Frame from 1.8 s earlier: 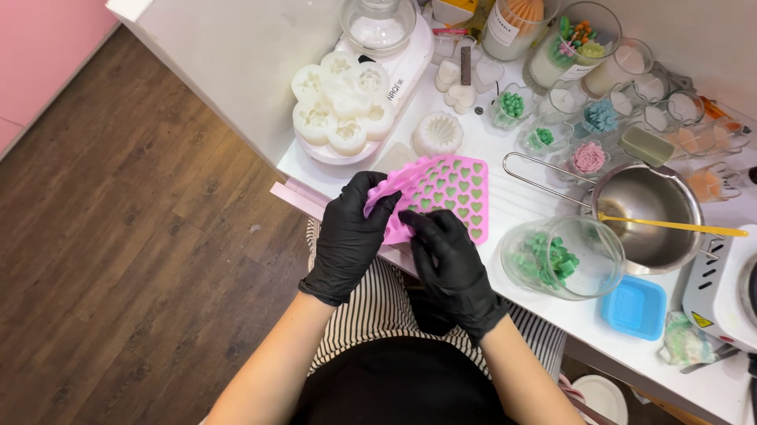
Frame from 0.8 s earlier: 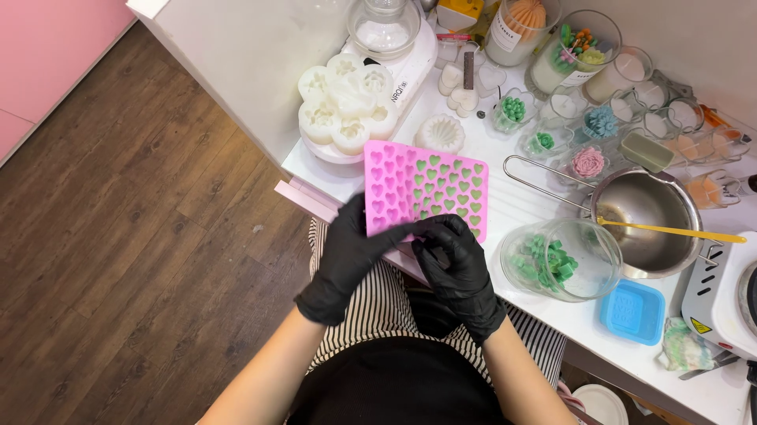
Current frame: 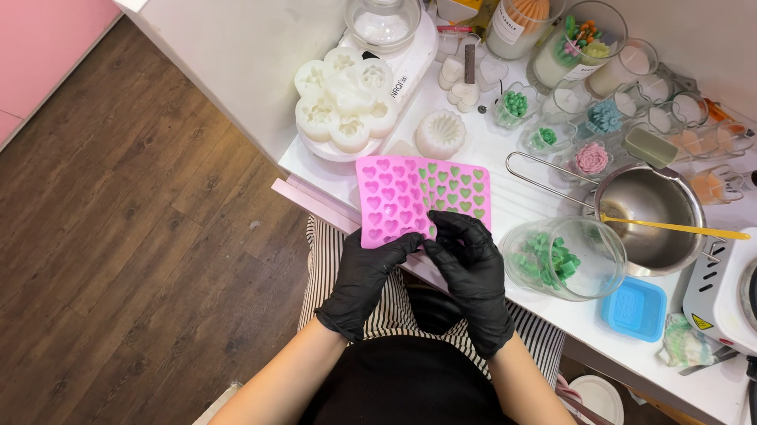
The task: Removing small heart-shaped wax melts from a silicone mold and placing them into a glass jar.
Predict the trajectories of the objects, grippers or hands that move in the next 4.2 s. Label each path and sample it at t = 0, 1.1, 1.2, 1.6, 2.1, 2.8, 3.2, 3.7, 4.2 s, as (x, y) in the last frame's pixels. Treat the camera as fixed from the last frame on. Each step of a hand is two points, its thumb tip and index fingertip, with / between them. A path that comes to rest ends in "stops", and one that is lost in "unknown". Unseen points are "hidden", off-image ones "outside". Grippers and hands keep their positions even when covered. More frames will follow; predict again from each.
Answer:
pink silicone heart mold: (423, 198) (424, 202) (423, 200) (435, 195) (444, 198) (438, 198) (438, 197) (440, 193) (435, 204)
green wax heart: (432, 230) (588, 249) hidden hidden hidden hidden hidden hidden hidden
left hand: (411, 241)/(412, 229) (394, 243)/(390, 223) (377, 200)/(382, 199) (417, 208)/(414, 193) (438, 214)/(438, 194) (423, 204)/(421, 192) (434, 202)/(432, 189) (430, 197)/(424, 176) (415, 183)/(402, 169)
right hand: (427, 248)/(436, 217) (572, 259)/(600, 222) (567, 259)/(599, 220) (445, 238)/(449, 206) (447, 232)/(452, 206) (457, 215)/(451, 194) (458, 213)/(448, 197) (477, 217)/(467, 199) (602, 257)/(600, 228)

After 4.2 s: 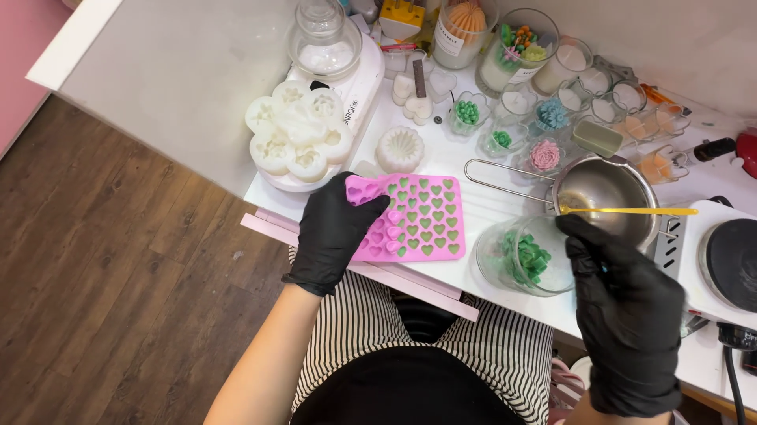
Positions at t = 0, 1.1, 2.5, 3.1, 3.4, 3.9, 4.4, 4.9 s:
pink silicone heart mold: (407, 217) (413, 224) (396, 230) (400, 222) (396, 222) (390, 221) (398, 214) (397, 212)
left hand: (385, 199)/(370, 187) (413, 212)/(404, 201) (382, 213)/(376, 205) (363, 200)/(357, 179) (375, 206)/(377, 181) (379, 204)/(385, 185) (377, 212)/(380, 191) (366, 196)/(365, 178)
right hand: (568, 253)/(563, 225) (424, 224)/(423, 203) (433, 217)/(423, 201) (467, 255)/(459, 228) (408, 227)/(397, 200) (403, 221)/(391, 199) (407, 235)/(387, 216) (406, 237)/(379, 218)

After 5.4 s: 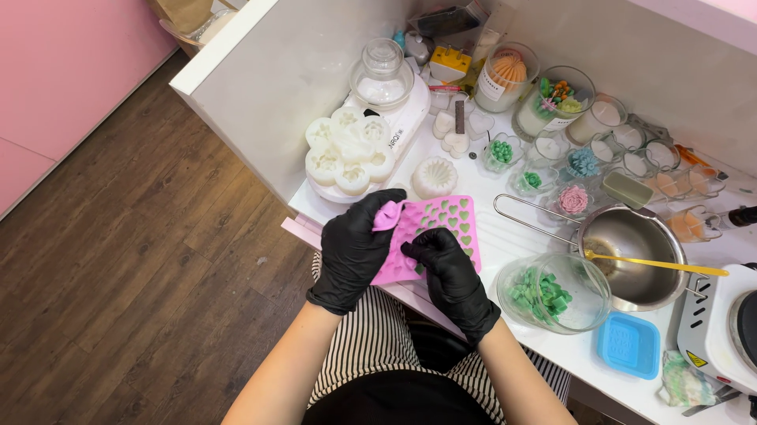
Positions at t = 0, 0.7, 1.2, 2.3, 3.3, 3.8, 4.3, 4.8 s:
pink silicone heart mold: (422, 234) (422, 233) (408, 244) (430, 248) (438, 250) (432, 242) (438, 247) (426, 243)
left hand: (396, 210)/(396, 193) (399, 209)/(396, 192) (395, 226)/(377, 201) (440, 215)/(433, 207) (452, 228)/(444, 218) (428, 228)/(421, 224) (441, 237)/(430, 227) (411, 241)/(413, 221)
right hand: (415, 260)/(405, 252) (417, 262)/(418, 242) (440, 257)/(424, 242) (467, 218)/(460, 201) (470, 233)/(460, 220) (457, 245)/(452, 224) (462, 241)/(458, 228) (479, 245)/(472, 229)

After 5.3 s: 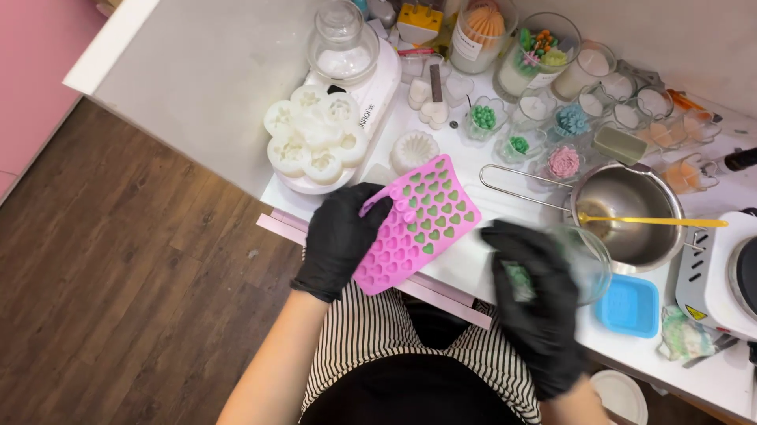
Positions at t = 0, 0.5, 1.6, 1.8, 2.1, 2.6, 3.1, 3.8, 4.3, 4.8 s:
pink silicone heart mold: (412, 223) (405, 226) (407, 227) (405, 233) (407, 230) (399, 219) (403, 231) (410, 215) (424, 199) (411, 191)
left hand: (388, 201)/(384, 191) (390, 206)/(393, 186) (391, 208)/(389, 196) (390, 204)/(383, 190) (398, 205)/(398, 177) (396, 268)/(387, 246) (410, 280)/(404, 257) (416, 259)/(405, 233) (414, 228)/(406, 207) (402, 214)/(397, 209)
right hand: (496, 258)/(493, 232) (421, 241)/(403, 218) (424, 239)/(396, 209) (424, 238)/(395, 207) (417, 233)/(397, 203) (420, 287)/(412, 252) (411, 290)/(404, 269) (436, 244)/(436, 216) (432, 229)/(436, 207) (447, 235)/(436, 219)

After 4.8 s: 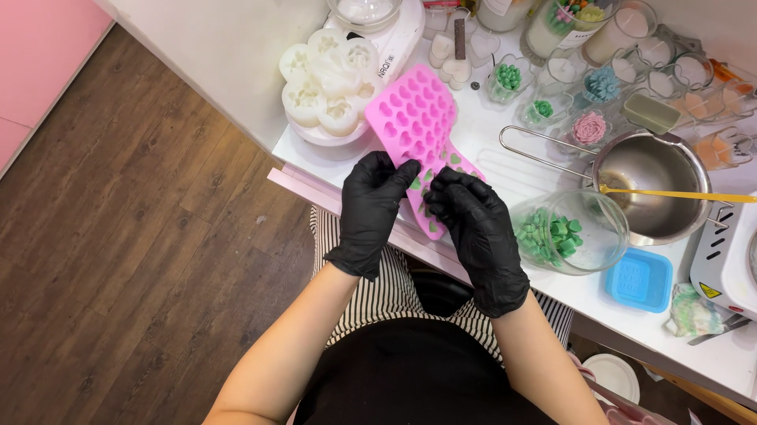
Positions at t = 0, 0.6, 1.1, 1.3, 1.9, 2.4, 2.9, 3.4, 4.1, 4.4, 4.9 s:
pink silicone heart mold: (423, 146) (436, 142) (443, 146) (431, 139) (416, 143) (413, 141) (408, 141) (416, 137) (420, 133) (418, 141) (436, 134)
green wax heart: hidden hidden hidden hidden hidden (434, 193) hidden hidden (455, 200) (458, 199) (451, 192)
left hand: (413, 169)/(408, 164) (421, 165)/(414, 166) (434, 178)/(419, 182) (423, 168)/(412, 175) (404, 191)/(397, 175) (417, 200)/(413, 196) (408, 187)/(398, 174) (414, 182)/(401, 184) (425, 169)/(412, 155) (421, 165)/(411, 151) (428, 179)/(402, 148)
right hand: (458, 194)/(448, 178) (459, 187)/(451, 177) (449, 191)/(440, 192) (449, 195)/(435, 187) (522, 230)/(540, 211) (430, 208)/(438, 175) (442, 198)/(439, 175) (440, 196)/(437, 176) (469, 188)/(454, 180) (474, 182)/(452, 171) (466, 174)/(448, 177)

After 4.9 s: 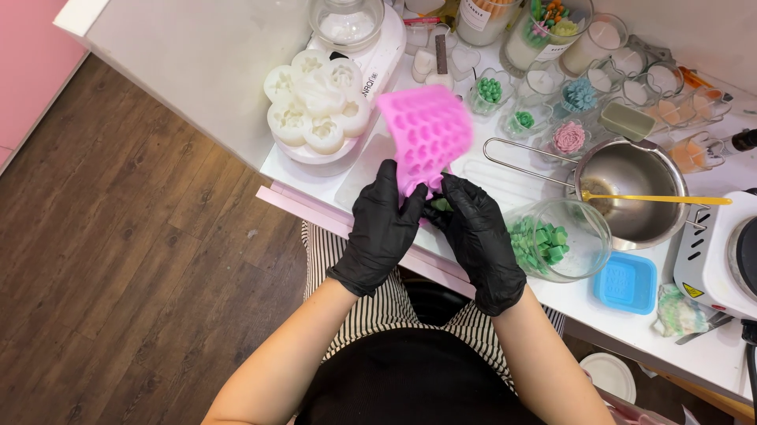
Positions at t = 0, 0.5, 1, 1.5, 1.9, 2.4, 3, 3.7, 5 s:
pink silicone heart mold: (425, 148) (405, 160) (404, 157) (407, 152) (401, 152) (424, 157) (432, 173) (457, 202) (426, 198)
green wax heart: (441, 204) (475, 213) hidden hidden hidden hidden hidden hidden hidden
left hand: (419, 192)/(392, 162) (404, 185)/(388, 163) (412, 173)/(409, 157) (414, 184)/(412, 169) (411, 182)/(413, 189) (417, 196)/(416, 181) (412, 207)/(413, 220) (423, 185)/(433, 182) (409, 204)/(403, 171)
right hand: (455, 186)/(438, 189) (495, 204)/(481, 187) (537, 227)/(544, 200) (446, 207)/(454, 168) (450, 203)/(457, 178) (457, 204)/(453, 183) (450, 210)/(444, 205) (557, 223)/(573, 185) (439, 232)/(431, 207)

